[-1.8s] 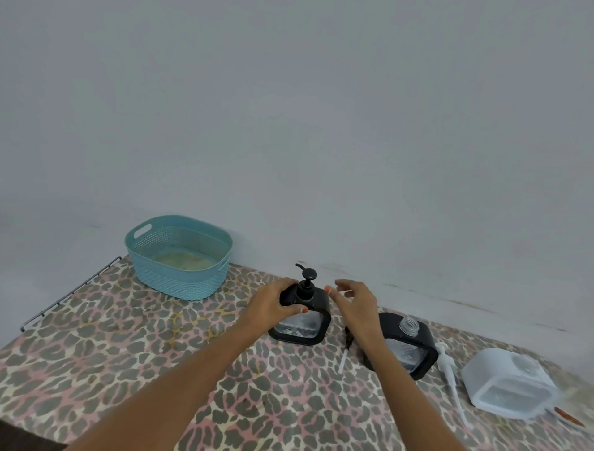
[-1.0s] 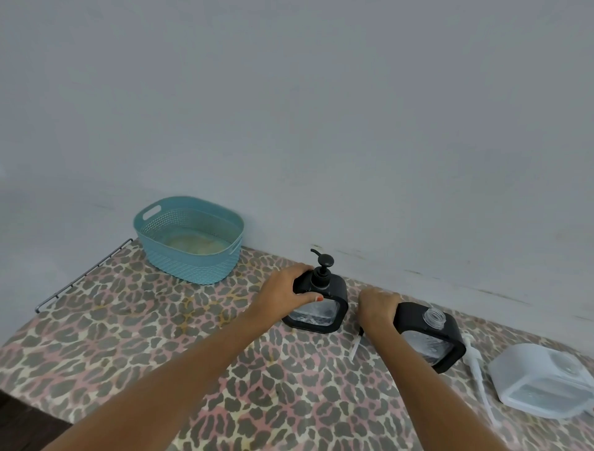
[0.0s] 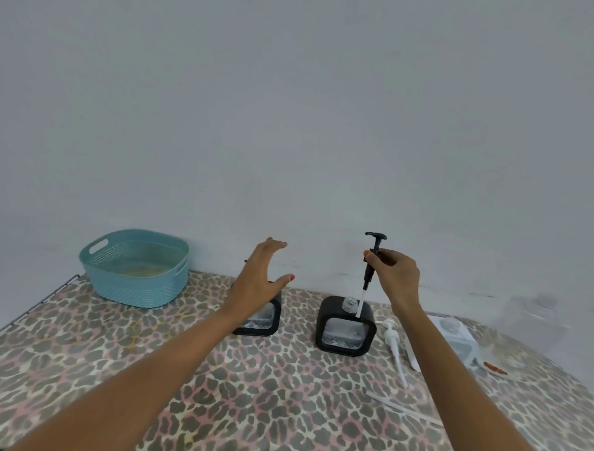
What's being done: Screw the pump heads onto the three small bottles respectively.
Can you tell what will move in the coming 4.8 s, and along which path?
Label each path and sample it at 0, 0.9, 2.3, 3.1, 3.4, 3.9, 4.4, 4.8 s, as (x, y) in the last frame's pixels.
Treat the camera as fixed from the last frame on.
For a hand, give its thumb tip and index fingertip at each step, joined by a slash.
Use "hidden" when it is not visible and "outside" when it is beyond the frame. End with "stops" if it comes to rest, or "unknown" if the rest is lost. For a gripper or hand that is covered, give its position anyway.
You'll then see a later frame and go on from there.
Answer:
black pump head with short tube: (374, 255) (376, 265) (354, 294) stops
left hand: (294, 272)/(288, 240) (354, 317)/(351, 294) (350, 319)/(343, 303) stops
right hand: (367, 250)/(368, 253) (367, 269)/(371, 260) (352, 307)/(354, 283) (339, 305)/(349, 296) (356, 307)/(351, 293) (352, 306)/(349, 294) (344, 303)/(346, 298) (341, 304)/(348, 295)

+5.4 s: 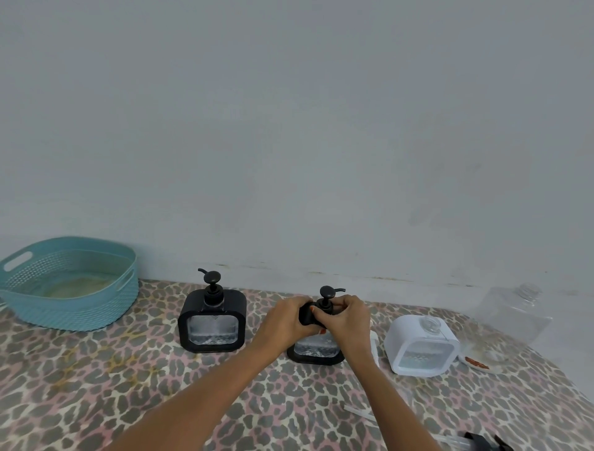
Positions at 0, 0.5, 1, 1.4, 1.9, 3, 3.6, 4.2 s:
white pump head with tube: (374, 338) (374, 338) (374, 338) (370, 323) (366, 304) (535, 296) (478, 296) (442, 316)
white square bottle with clear window: (421, 347) (421, 347) (421, 347) (421, 347) (421, 347) (441, 354) (435, 352) (427, 351)
left hand: (325, 327)/(316, 309) (324, 326)/(316, 310) (325, 327)/(316, 304) (325, 326)/(317, 301) (326, 326)/(315, 302) (424, 332)/(413, 305) (426, 341)/(410, 323) (425, 339)/(410, 315)
right hand: (313, 309)/(323, 312) (312, 308)/(325, 302) (365, 311)/(369, 310) (368, 330)/(371, 332) (359, 306)/(372, 315) (501, 287)/(501, 291) (452, 295)/(456, 289) (421, 323)/(435, 317)

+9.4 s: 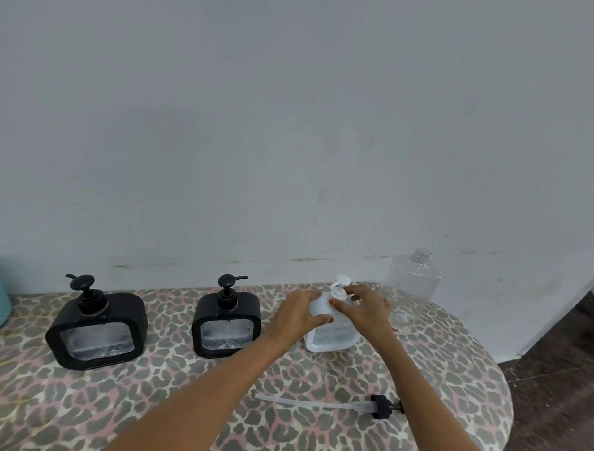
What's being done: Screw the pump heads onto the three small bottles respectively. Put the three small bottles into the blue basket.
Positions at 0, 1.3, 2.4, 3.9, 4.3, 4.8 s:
black square bottle with clear window: (97, 333) (97, 333) (97, 333) outside outside outside
left hand: (334, 315)/(322, 289) (314, 294)/(311, 265) (18, 312)/(24, 285) outside outside outside
right hand: (332, 297)/(336, 288) (334, 291)/(361, 267) (103, 307)/(122, 285) outside outside outside

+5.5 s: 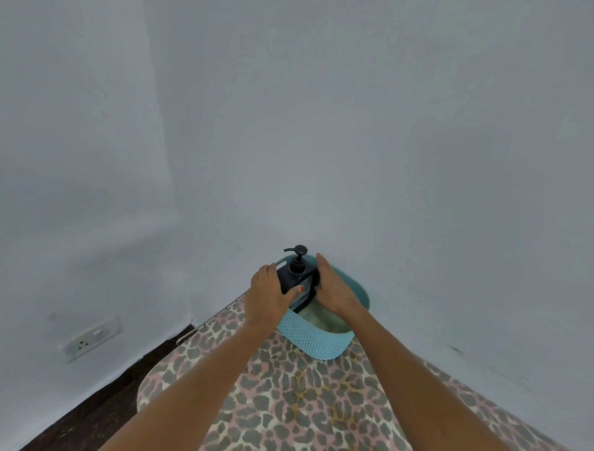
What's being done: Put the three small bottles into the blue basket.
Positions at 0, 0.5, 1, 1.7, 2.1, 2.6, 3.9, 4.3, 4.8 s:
black square bottle with clear window: (298, 285) (287, 276) stops
black square bottle with clear window: outside outside outside outside outside outside (333, 287) (322, 298) (315, 299)
black pump head with short tube: outside outside outside outside outside outside (341, 252) (325, 272) (317, 276)
left hand: (299, 283)/(275, 264) (354, 303)/(330, 273) (557, 409)/(513, 345) outside outside outside (330, 279)/(319, 263) (320, 299)/(302, 284) (315, 302)/(294, 285)
right hand: (321, 285)/(319, 252) (391, 314)/(389, 283) outside outside outside outside (357, 284)/(345, 251) (338, 291)/(326, 268) (334, 291)/(318, 269)

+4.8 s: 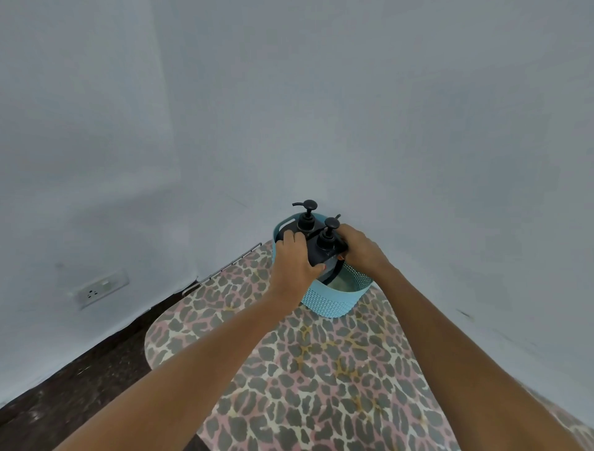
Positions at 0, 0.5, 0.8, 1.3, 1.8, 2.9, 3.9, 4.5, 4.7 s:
black square bottle with clear window: (324, 259) (328, 259) (337, 268) (337, 268) (337, 268) (337, 268) (337, 268) (337, 268) hidden
white pump head with tube: outside outside outside outside outside outside outside (393, 213) (377, 216)
white square bottle with clear window: outside outside outside outside outside outside (565, 360) (378, 252) (365, 254)
left hand: (324, 261)/(304, 242) (324, 263)/(306, 256) (345, 261)/(337, 263) (553, 374)/(538, 366) outside outside (546, 342)/(523, 304) (375, 247)/(353, 224) (364, 250)/(344, 226)
right hand: (344, 251)/(329, 229) (351, 254)/(348, 222) (398, 268)/(390, 256) outside/(587, 372) outside outside (578, 342)/(583, 295) (398, 240)/(394, 207) (388, 241)/(380, 210)

